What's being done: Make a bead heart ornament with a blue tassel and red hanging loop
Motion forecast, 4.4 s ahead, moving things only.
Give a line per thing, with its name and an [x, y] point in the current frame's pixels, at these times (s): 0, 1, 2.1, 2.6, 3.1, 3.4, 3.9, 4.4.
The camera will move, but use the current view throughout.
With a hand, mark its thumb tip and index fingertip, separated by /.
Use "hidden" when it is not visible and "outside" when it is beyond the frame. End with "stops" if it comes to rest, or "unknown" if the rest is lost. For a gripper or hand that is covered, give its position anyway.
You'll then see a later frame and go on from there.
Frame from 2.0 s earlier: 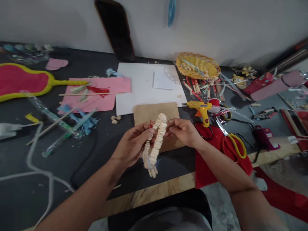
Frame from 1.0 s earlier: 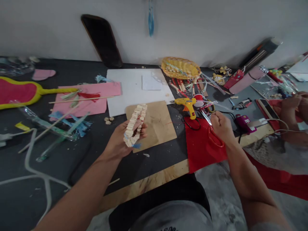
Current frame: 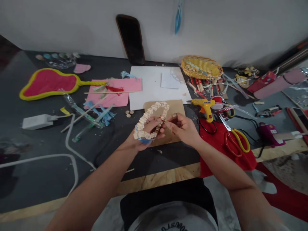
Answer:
bead heart ornament with blue tassel and red loop: [151, 122] [153, 125] [145, 118] stops
yellow hot glue gun: [205, 106] [205, 106] [205, 106] [205, 106] [212, 101] [228, 102] [229, 100] [242, 91]
left hand: [163, 121]/[163, 123] [164, 120]/[164, 122] [156, 116]/[159, 117] stops
right hand: [165, 123]/[167, 122] [173, 119]/[173, 119] [180, 150]/[177, 154] [209, 118]/[213, 119] [211, 109]/[212, 109] [216, 113]/[216, 109] [227, 100]/[219, 102] [238, 90]/[236, 94]

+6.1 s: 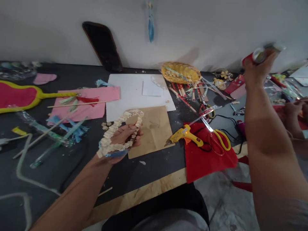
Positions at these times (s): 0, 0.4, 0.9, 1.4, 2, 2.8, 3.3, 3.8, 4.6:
bead heart ornament with blue tassel and red loop: [121, 133] [120, 134] [154, 151] [153, 153] [154, 154] [154, 154] [153, 146] [151, 142] [133, 137]
yellow hot glue gun: [185, 133] [185, 133] [185, 133] [185, 133] [185, 133] [185, 133] [184, 132] [190, 121] [170, 128]
red thread spool: [253, 58] [216, 92] stops
left hand: [138, 128]/[139, 128] [136, 128]/[138, 128] [147, 140]/[147, 142] [145, 142]/[145, 142] [149, 141]/[150, 140] [147, 141]/[148, 139] [145, 136]/[146, 135] [142, 132]/[142, 133] [140, 129]/[142, 130]
right hand: [229, 59]/[235, 55] [211, 96]/[222, 88] [189, 113]/[187, 104] [159, 128]/[143, 126] [155, 129]/[154, 130] [155, 116]/[153, 111] [189, 140]/[192, 137] [190, 128]/[194, 125] [171, 136]/[166, 141]

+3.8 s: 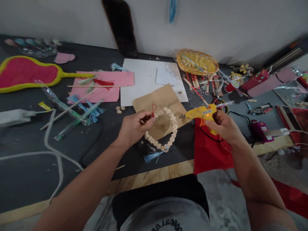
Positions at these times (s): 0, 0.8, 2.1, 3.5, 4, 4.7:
bead heart ornament with blue tassel and red loop: [162, 130] [145, 123] [147, 120] [152, 123] [140, 117] [148, 121]
yellow hot glue gun: [204, 114] [183, 117] [182, 120] stops
right hand: [203, 121]/[207, 118] [184, 125]/[178, 130] [179, 128]/[178, 131] stops

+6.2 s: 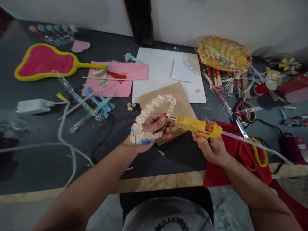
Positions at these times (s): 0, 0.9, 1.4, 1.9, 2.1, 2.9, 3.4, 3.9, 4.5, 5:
bead heart ornament with blue tassel and red loop: [153, 119] [161, 124] [154, 120] [151, 119] [150, 119] [171, 128] [178, 130] [177, 130] [168, 127] [152, 123]

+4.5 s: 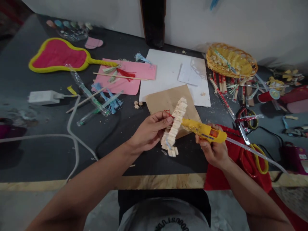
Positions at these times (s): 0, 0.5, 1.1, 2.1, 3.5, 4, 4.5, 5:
bead heart ornament with blue tassel and red loop: [174, 126] [160, 121] [156, 116] [159, 118] [167, 120] [175, 132] [162, 112] [156, 108]
yellow hot glue gun: [205, 132] [205, 130] [206, 131] [206, 133] [222, 122] stops
left hand: [176, 119]/[172, 120] [179, 120]/[174, 119] [176, 119]/[174, 120] [178, 119]/[175, 121] [177, 123]/[175, 121] [182, 132]/[178, 128] [167, 116]/[166, 116] [165, 112]/[163, 112]
right hand: [200, 141]/[196, 142] [201, 139]/[197, 140] [202, 140]/[198, 140] [201, 141]/[198, 140] [236, 131]/[234, 128] [207, 86]/[207, 90] [177, 60]/[176, 63] [130, 177]/[134, 166]

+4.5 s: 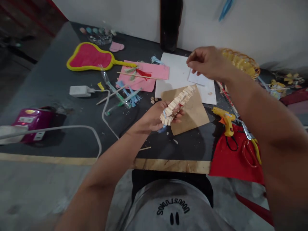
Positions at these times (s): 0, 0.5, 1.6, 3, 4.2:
bead heart ornament with blue tassel and red loop: [177, 105] [172, 101] [192, 138] [191, 143] [189, 142]
short wooden stick: [145, 148] [145, 148] [223, 117] [201, 120] [202, 118]
left hand: [181, 108]/[180, 108] [180, 105]/[177, 106] [193, 128]/[188, 127] [192, 133]/[190, 132] [191, 132]/[190, 130]
right hand: [190, 63]/[188, 65] [148, 158]/[150, 151] [215, 120]/[211, 120] [195, 126]/[194, 127] [196, 125]/[196, 125]

